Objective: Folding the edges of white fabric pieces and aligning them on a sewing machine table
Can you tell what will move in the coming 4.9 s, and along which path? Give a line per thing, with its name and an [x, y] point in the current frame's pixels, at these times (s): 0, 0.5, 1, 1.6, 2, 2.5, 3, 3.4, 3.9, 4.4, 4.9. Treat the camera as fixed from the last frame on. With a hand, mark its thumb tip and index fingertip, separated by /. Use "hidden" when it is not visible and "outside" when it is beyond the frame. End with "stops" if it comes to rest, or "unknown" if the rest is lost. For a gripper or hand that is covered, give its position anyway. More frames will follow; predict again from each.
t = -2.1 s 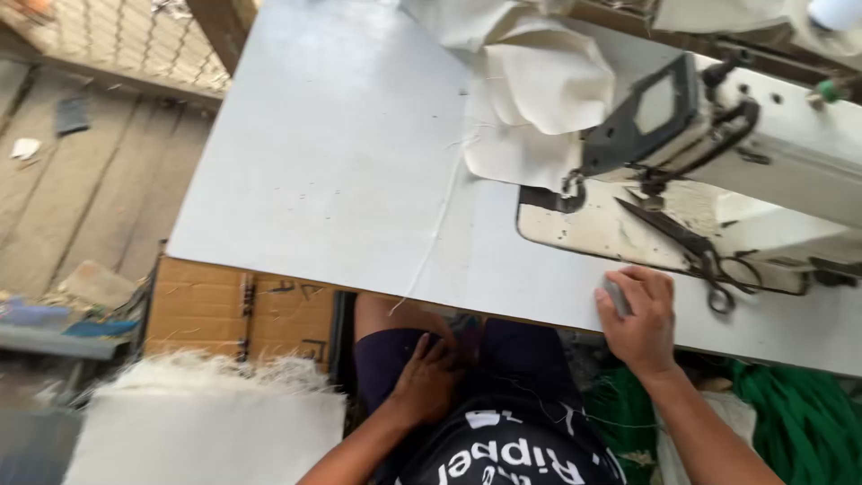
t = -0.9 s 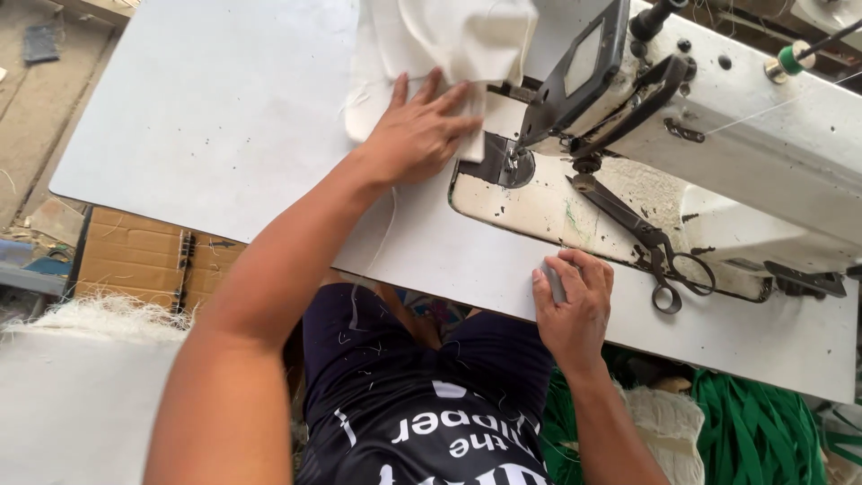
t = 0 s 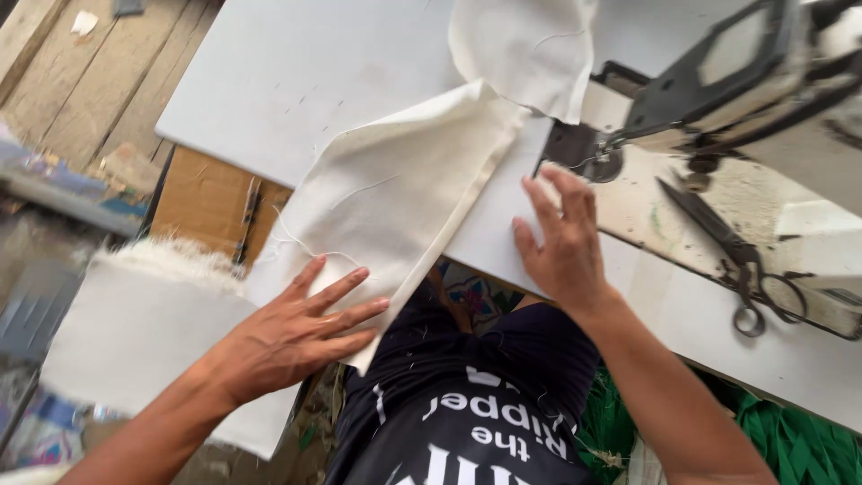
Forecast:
white hemmed fabric piece: [384, 216] [214, 320] [199, 324] [204, 315] [248, 282] stops
white hemmed fabric piece: [523, 47] [442, 78] [489, 69] [525, 183] [525, 183] [525, 191] [447, 174] [468, 188] [502, 196] [508, 202] [507, 189]
white hemmed fabric piece: hidden hidden hidden outside [544, 1] [544, 1] [539, 18] [527, 9] [562, 21] [579, 59] hidden
left hand: [327, 336]/[376, 334] [183, 431]/[213, 402] [205, 443]/[221, 408] [231, 350]/[233, 334] [518, 260]/[545, 199] [473, 190]/[572, 168] [341, 232]/[364, 241] [517, 180]/[535, 151] [566, 215]/[581, 163] [568, 192]/[581, 164] [565, 191]/[572, 168]
right hand: [517, 215]/[525, 180] [498, 124]/[484, 89] [465, 158]/[464, 153] [475, 256]/[483, 266] [475, 274]/[485, 285] [477, 277]/[484, 285] [485, 278]/[481, 272] [515, 293]/[509, 278] [573, 302]/[562, 277] [559, 320]/[555, 341] [508, 382]/[505, 379]

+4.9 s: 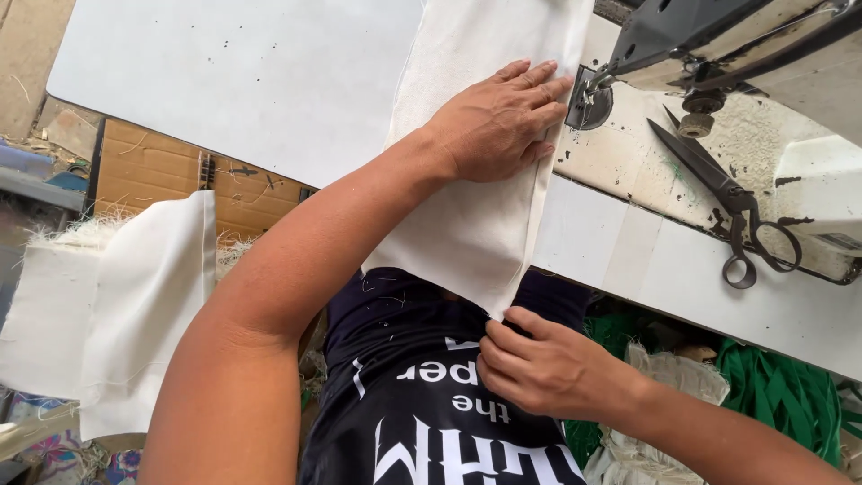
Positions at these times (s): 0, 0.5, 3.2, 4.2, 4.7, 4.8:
white hemmed fabric piece: [478, 148] [479, 139] [519, 108] [513, 93] [510, 94] [519, 93]
left hand: [548, 145]/[555, 118] [553, 167]/[556, 131] [593, 134]/[620, 59] [582, 139]/[603, 57] [582, 146]/[594, 66] [578, 155]/[587, 94]
right hand: [487, 360]/[485, 357] [544, 240]/[547, 208] unknown

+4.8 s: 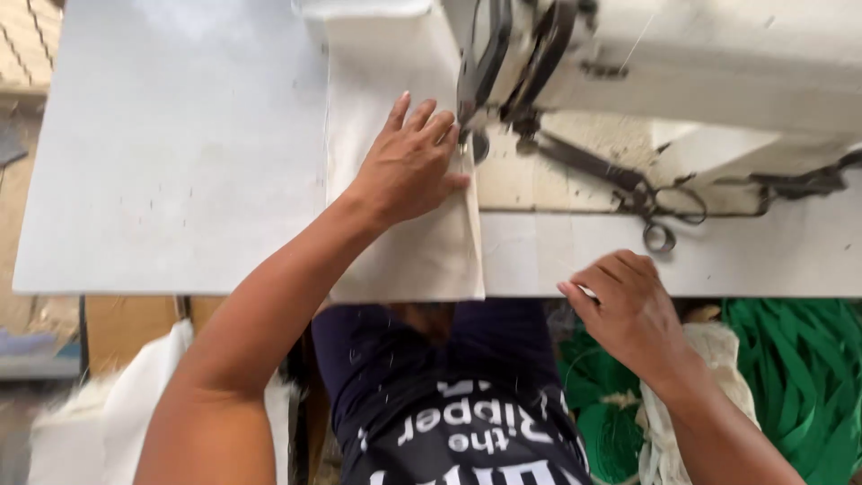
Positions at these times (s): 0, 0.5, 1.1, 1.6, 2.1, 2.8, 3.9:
white hemmed fabric piece: [401, 162] [404, 172] [402, 180] [401, 182] [405, 182] [398, 180] [382, 60]
left hand: [469, 192]/[456, 143] [465, 314]/[480, 285] [460, 302]/[476, 281] [455, 320]/[472, 293] [448, 324]/[466, 301] [435, 313]/[462, 266] [433, 153]/[439, 116]
right hand: [568, 284]/[578, 280] [477, 309]/[481, 259] [474, 319]/[469, 294] [487, 324]/[505, 310] [474, 334]/[472, 301] [454, 304]/[461, 267] [486, 163]/[494, 157]

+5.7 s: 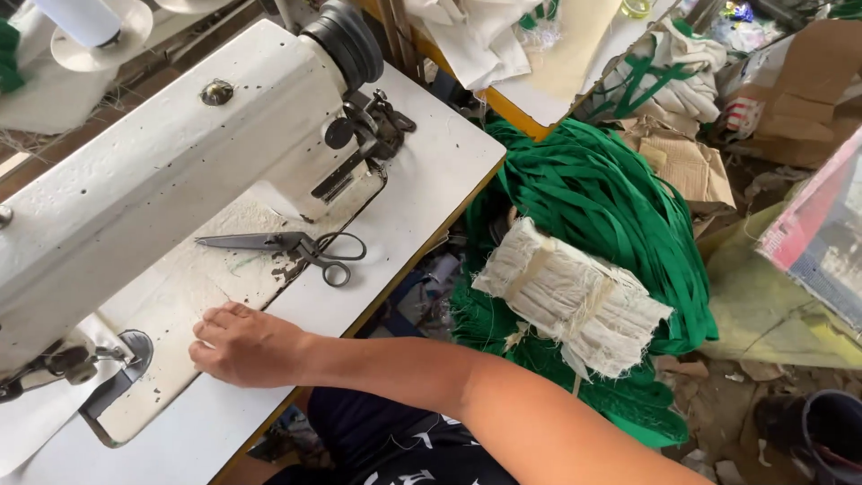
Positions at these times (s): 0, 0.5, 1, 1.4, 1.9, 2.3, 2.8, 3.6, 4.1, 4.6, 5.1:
white hemmed fabric piece: outside outside outside outside outside outside outside outside outside [167, 443] [149, 422]
right hand: [204, 362]/[199, 354] [325, 306]/[323, 304] [168, 362]/[165, 356] [168, 318]/[164, 311] [166, 330]/[157, 330] [162, 303]/[165, 297] [139, 437]/[132, 436] outside outside [100, 450]/[107, 446] [171, 435]/[155, 414]

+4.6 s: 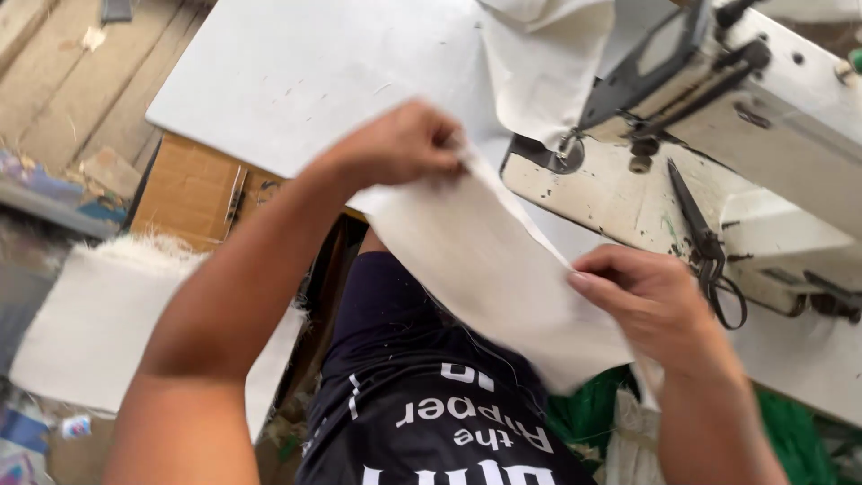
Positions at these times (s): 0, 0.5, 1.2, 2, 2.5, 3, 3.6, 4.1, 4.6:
white hemmed fabric piece: [492, 269] [531, 202] [528, 192] [517, 188] [524, 189] [476, 212] [451, 253] [449, 251] [466, 242]
left hand: [464, 171]/[453, 172] [522, 190]/[527, 186] [536, 193]/[551, 185] [538, 185]/[562, 168] [540, 179]/[555, 168] [455, 365]/[446, 352] [440, 390]/[441, 383] [439, 376]/[442, 380] [441, 344]/[445, 340]
right hand: [573, 279]/[570, 279] [520, 283]/[528, 258] [548, 213]/[555, 184] [547, 204]/[557, 174] [561, 254]/[556, 243] [472, 324]/[473, 327] [474, 367]/[474, 370] [448, 360]/[434, 358] [456, 382]/[455, 380]

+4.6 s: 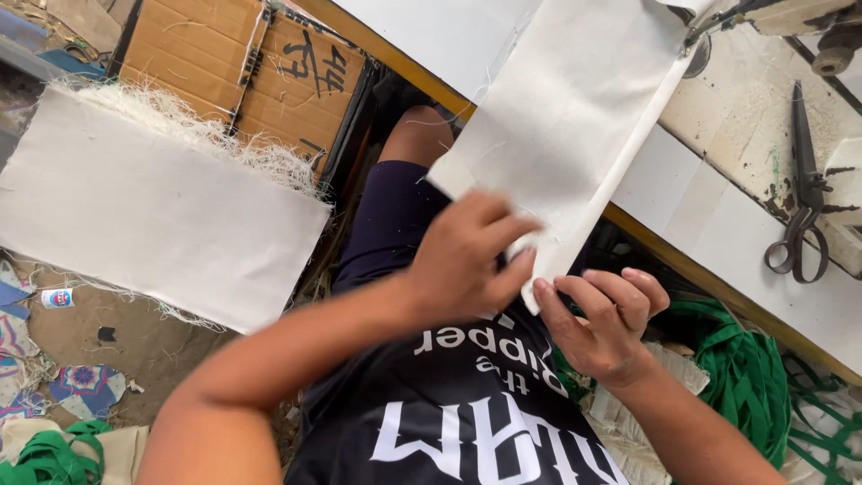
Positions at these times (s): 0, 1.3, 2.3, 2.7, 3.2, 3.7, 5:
white hemmed fabric piece: [572, 128] [578, 135] [588, 112] [635, 28] outside outside hidden
white frayed fabric piece: [159, 205] [159, 205] [159, 205] [159, 205] [159, 205] [159, 205] [184, 218]
left hand: [532, 244]/[536, 241] [468, 158]/[461, 159] [583, 157]/[637, 156] [637, 80]/[684, 77] [618, 119]/[656, 113] [674, 31]/[701, 34] [313, 267]/[284, 252]
right hand: [541, 290]/[539, 288] [554, 314]/[547, 305] [587, 291]/[577, 278] [641, 205]/[623, 199] [669, 127]/[659, 120] [652, 114]/[674, 69] [660, 98]/[683, 117]

